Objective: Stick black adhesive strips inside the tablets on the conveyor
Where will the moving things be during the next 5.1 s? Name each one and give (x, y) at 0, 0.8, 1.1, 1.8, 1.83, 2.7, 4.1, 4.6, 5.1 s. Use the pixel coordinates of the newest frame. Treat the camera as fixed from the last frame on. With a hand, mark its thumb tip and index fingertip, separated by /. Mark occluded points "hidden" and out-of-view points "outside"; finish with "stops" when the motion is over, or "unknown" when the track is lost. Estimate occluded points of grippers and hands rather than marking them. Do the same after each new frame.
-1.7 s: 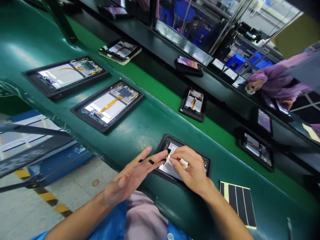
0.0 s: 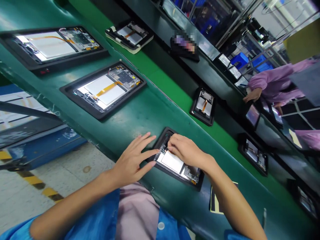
open tablet in black tray: (178, 160) (178, 160) (178, 160) (183, 162) (184, 163) (183, 106) (234, 113) stops
open tablet in black tray: (203, 105) (203, 105) (203, 105) (203, 105) (203, 105) (203, 105) (213, 162) (202, 159) (201, 176)
left hand: (152, 161)/(159, 152) (159, 163)/(167, 152) (160, 162)/(168, 152) (158, 154)/(167, 145) (157, 153)/(166, 144) (136, 150)/(142, 141) (136, 147)/(141, 139) (151, 143)/(151, 138) (162, 150)/(167, 143)
right hand: (170, 147)/(171, 151) (168, 148)/(169, 149) (168, 147)/(169, 148) (185, 181)/(186, 173) (185, 185)/(187, 176) (178, 117)/(179, 114) (191, 159)/(193, 144) (187, 166)/(187, 164) (175, 166)/(176, 162)

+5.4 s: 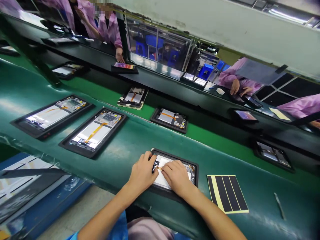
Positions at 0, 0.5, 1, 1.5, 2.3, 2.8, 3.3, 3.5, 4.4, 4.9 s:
left hand: (153, 166)/(156, 159) (152, 181)/(158, 170) (154, 181)/(157, 170) (153, 181)/(157, 170) (150, 182)/(156, 169) (150, 182)/(157, 169) (150, 182)/(157, 170) (150, 182)/(157, 170) (144, 181)/(148, 166) (102, 182)/(129, 162)
right hand: (161, 171)/(162, 172) (162, 170)/(160, 172) (161, 171)/(160, 172) (161, 171)/(160, 172) (157, 182)/(156, 169) (159, 177)/(156, 170) (155, 164)/(157, 161) (154, 166)/(157, 159) (156, 168)/(158, 159) (144, 166)/(144, 168)

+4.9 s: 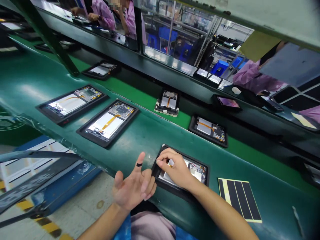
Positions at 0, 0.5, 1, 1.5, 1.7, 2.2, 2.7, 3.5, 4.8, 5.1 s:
black adhesive strip: (139, 164) (146, 165) (149, 164) (155, 163) (157, 164) (160, 161) hidden hidden hidden hidden
left hand: (119, 173)/(145, 156) (127, 173)/(151, 155) (132, 174)/(154, 154) (145, 181)/(158, 152) (152, 186)/(158, 153) (167, 184)/(158, 152) (158, 176)/(160, 163) (162, 183)/(166, 169) (163, 177)/(164, 155) (146, 164)/(150, 149)
right hand: (158, 161)/(157, 163) (149, 165)/(149, 165) (151, 161)/(153, 166) (158, 160)/(160, 168) (159, 162)/(161, 169) (162, 162)/(164, 168) (169, 158)/(172, 163) (167, 162)/(170, 165) (195, 196)/(196, 187) (194, 203)/(194, 200)

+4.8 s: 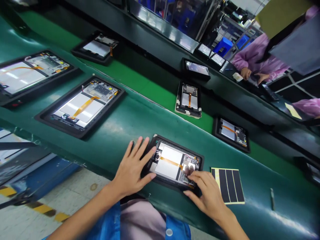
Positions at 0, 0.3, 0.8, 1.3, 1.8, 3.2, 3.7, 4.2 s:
open tablet in black tray: (174, 163) (172, 164) (156, 128) (190, 94) stops
open tablet in taped black tray: (189, 99) (189, 99) (189, 99) (189, 99) (200, 104) (187, 180) (180, 169) (179, 168)
left hand: (154, 171)/(156, 147) (134, 157)/(138, 142) (123, 158)/(122, 145) (122, 158)/(124, 147) (124, 157)/(126, 147) (153, 165)/(156, 156) (144, 157)/(144, 155) (153, 155)/(152, 158)
right hand: (187, 187)/(188, 179) (186, 194)/(186, 190) (165, 152)/(169, 152) (165, 110)/(165, 102) (201, 122)/(201, 120) (180, 180)/(177, 176) (157, 174)/(160, 158) (159, 172)/(162, 158)

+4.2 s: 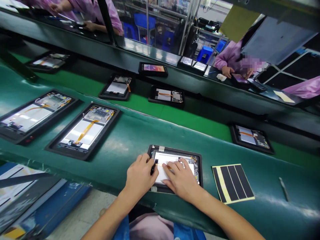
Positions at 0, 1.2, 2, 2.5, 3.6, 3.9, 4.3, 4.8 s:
left hand: (153, 164)/(152, 167) (154, 180)/(158, 168) (151, 181)/(157, 169) (153, 182)/(157, 169) (154, 182)/(157, 169) (154, 181)/(157, 169) (154, 182)/(157, 170) (153, 188)/(156, 170)
right hand: (162, 180)/(162, 166) (159, 181)/(158, 167) (159, 186)/(157, 169) (158, 185)/(157, 169) (161, 172)/(157, 168) (158, 165)/(160, 166) (159, 163)/(161, 165) (217, 169)/(216, 168)

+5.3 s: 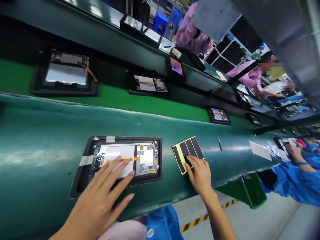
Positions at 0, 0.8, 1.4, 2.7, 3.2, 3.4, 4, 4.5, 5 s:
black adhesive strip: hidden hidden hidden (178, 150) (181, 150) (180, 151) (188, 144) (175, 154) (144, 158)
left hand: (129, 190)/(136, 172) (176, 171)/(174, 154) (176, 171)/(174, 154) (175, 171)/(174, 155) (175, 171)/(175, 155) (176, 172)/(178, 156) (178, 173)/(177, 156) (165, 163)/(168, 143) (140, 167)/(145, 177)
right hand: (187, 162)/(186, 157) (178, 146)/(175, 147) (177, 146)/(175, 147) (180, 146)/(179, 149) (186, 146)/(184, 149) (185, 146)/(184, 149) (192, 144)/(189, 146) (181, 150)/(178, 154) (149, 149)/(146, 154)

